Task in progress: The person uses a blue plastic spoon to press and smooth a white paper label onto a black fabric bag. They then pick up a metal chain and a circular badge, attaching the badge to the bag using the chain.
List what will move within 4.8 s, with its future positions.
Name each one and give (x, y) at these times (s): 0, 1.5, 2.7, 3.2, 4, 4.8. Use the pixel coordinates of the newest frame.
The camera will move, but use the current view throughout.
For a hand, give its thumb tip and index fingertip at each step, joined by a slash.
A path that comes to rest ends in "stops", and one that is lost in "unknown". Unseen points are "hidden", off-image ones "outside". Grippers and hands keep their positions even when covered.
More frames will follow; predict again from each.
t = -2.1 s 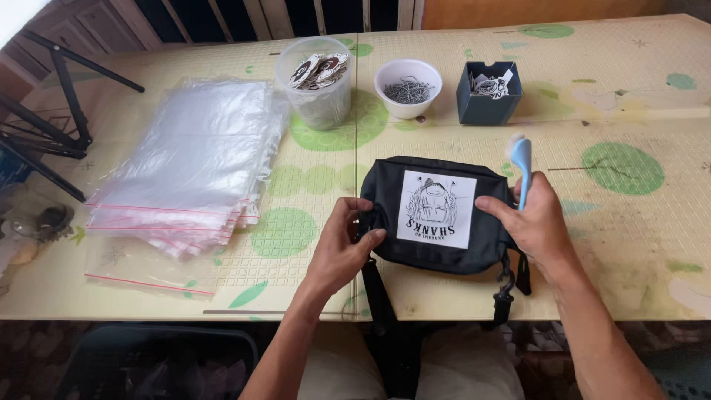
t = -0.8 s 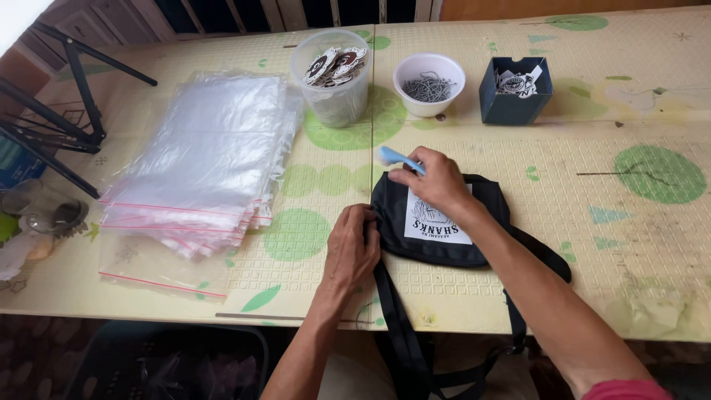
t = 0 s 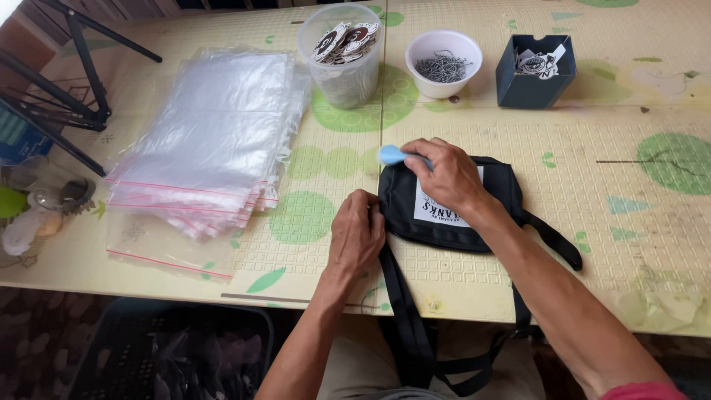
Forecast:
blue plastic spoon-shaped brush: (416, 160) (419, 158) (407, 200) (467, 158) (443, 216) (456, 206)
left hand: (375, 209)/(374, 205) (379, 183)/(372, 180) (375, 182)/(375, 176) (377, 183)/(389, 172) (377, 183)/(388, 170) (398, 192)/(390, 172)
right hand: (406, 158)/(402, 151) (396, 185)/(412, 147) (403, 197)/(389, 198) (465, 157)/(460, 154) (442, 211)/(424, 213) (457, 202)/(438, 200)

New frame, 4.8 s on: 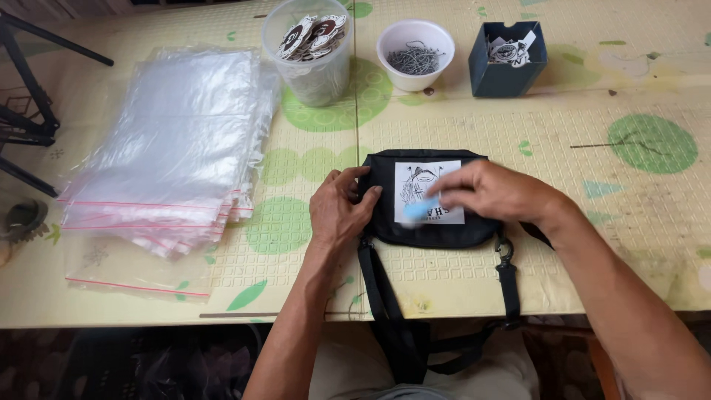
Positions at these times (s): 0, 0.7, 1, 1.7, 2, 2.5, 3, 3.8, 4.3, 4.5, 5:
blue plastic spoon-shaped brush: (438, 203) (455, 225) (480, 207) (506, 199) (476, 221) (537, 243) (536, 230) (587, 247) (517, 221) (511, 221) (525, 212)
left hand: (378, 192)/(368, 172) (384, 194)/(367, 171) (385, 195)/(367, 172) (385, 191)/(367, 173) (380, 189)/(369, 173) (378, 194)/(369, 171) (429, 206)/(427, 182) (508, 207)/(496, 190) (476, 198)/(477, 181) (471, 196)/(473, 180) (463, 192)/(471, 179)
right hand: (439, 200)/(420, 198) (458, 222)/(439, 224) (481, 208)/(463, 208) (512, 201)/(495, 203) (476, 225)/(458, 218) (545, 245)/(529, 261) (541, 238)/(526, 224) (590, 260)/(592, 241) (519, 225)/(514, 211) (513, 224)/(505, 209) (527, 222)/(522, 194)

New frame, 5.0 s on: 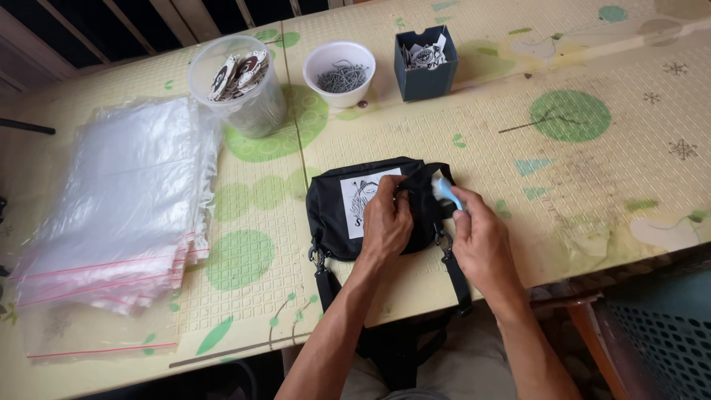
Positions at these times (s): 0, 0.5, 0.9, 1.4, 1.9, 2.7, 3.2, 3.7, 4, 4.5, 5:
blue plastic spoon-shaped brush: (457, 202) (455, 217) (458, 233) (450, 236) (461, 254) (460, 278) (507, 251) (477, 253) (472, 251) (475, 252) (471, 236)
left hand: (401, 194)/(407, 181) (402, 193)/(404, 180) (418, 192)/(410, 179) (426, 194)/(417, 187) (447, 215)/(421, 185) (448, 216)/(421, 186) (449, 216)/(419, 184) (449, 215)/(419, 184) (451, 215)/(420, 183) (452, 212)/(417, 185) (450, 207)/(417, 181)
right hand: (460, 211)/(451, 186) (462, 228)/(450, 201) (468, 248)/(448, 221) (455, 251)/(439, 220) (467, 264)/(448, 239) (472, 296)/(445, 288) (514, 265)/(491, 236) (482, 262)/(461, 237) (476, 260)/(456, 234) (483, 265)/(462, 238) (475, 239)/(455, 223)

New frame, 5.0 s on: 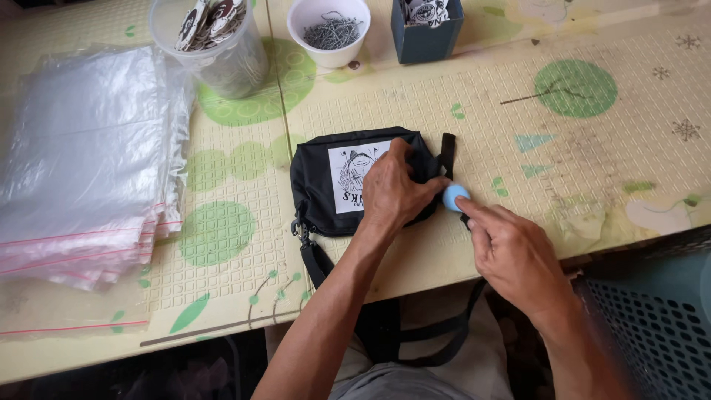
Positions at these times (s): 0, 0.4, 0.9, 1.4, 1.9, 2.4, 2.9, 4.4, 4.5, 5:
black fabric bag with white label: (364, 180) (364, 179) (363, 180) (364, 180) (363, 181) (364, 181) (366, 181) (355, 191) stops
blue plastic spoon-shaped brush: (468, 217) (467, 235) (472, 213) (491, 234) (511, 234) (488, 243) (502, 241) (312, 255) (291, 251) (294, 245)
left hand: (445, 185)/(411, 155) (447, 183)/(410, 158) (447, 183)/(409, 157) (451, 186)/(410, 157) (450, 185)/(410, 158) (451, 187)/(412, 157) (452, 188)/(412, 158) (270, 261)/(281, 235) (269, 262)/(285, 239) (278, 249)/(272, 232)
right hand: (472, 220)/(451, 202) (482, 257)/(453, 217) (478, 216)/(458, 190) (493, 243)/(473, 221) (521, 243)/(491, 223) (492, 251)/(470, 225) (510, 249)/(484, 225) (325, 258)/(299, 241) (300, 253)/(275, 239) (304, 246)/(282, 229)

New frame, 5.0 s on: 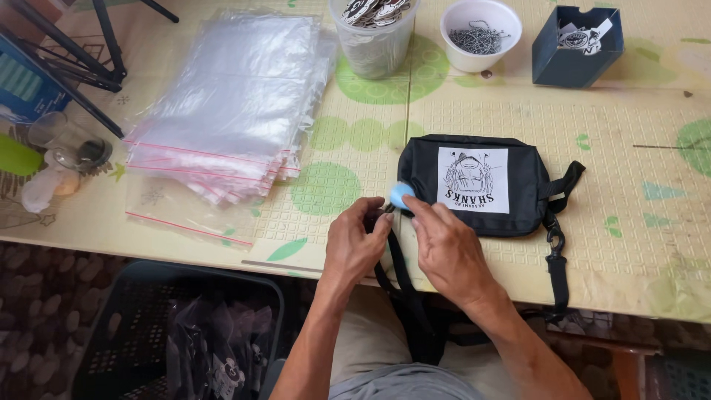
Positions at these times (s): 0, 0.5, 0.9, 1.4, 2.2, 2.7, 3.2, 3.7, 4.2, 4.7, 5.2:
blue plastic spoon-shaped brush: (418, 213) (474, 246) (461, 231) (481, 257) (603, 274) (640, 220) (643, 226) stops
left hand: (390, 215)/(383, 200) (390, 217)/(419, 190) (418, 195)/(421, 199) (416, 194)/(421, 197) (424, 195)/(424, 201) (430, 193)/(427, 201) (438, 209)/(432, 198) (471, 200)/(457, 202) (468, 205)/(458, 206) (535, 213)/(496, 177) (489, 194)/(478, 175)
right hand: (417, 220)/(400, 199) (472, 259)/(472, 230) (459, 243)/(459, 217) (486, 270)/(480, 247) (608, 287)/(602, 259) (612, 232)/(648, 208) (509, 259)/(527, 247) (533, 257)/(549, 248) (534, 204)/(561, 178) (527, 194)/(548, 164) (512, 205)/(527, 152)

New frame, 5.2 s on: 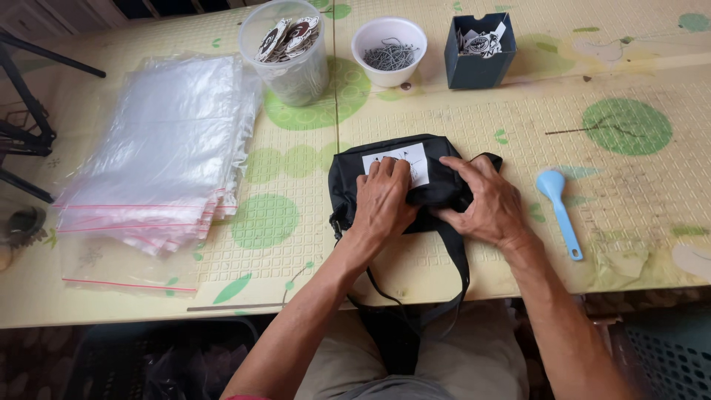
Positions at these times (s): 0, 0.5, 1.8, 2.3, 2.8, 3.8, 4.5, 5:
left hand: (418, 202)/(403, 187) (418, 208)/(416, 197) (420, 213)/(411, 200) (423, 212)/(413, 199) (424, 216)/(414, 201) (411, 204)/(410, 188) (427, 209)/(416, 188) (435, 222)/(418, 191)
right hand: (438, 210)/(442, 159) (452, 192)/(451, 166) (450, 194)/(454, 171) (455, 214)/(443, 181) (461, 209)/(451, 177) (454, 199)/(461, 169) (459, 206)/(458, 170) (460, 200)/(464, 170)

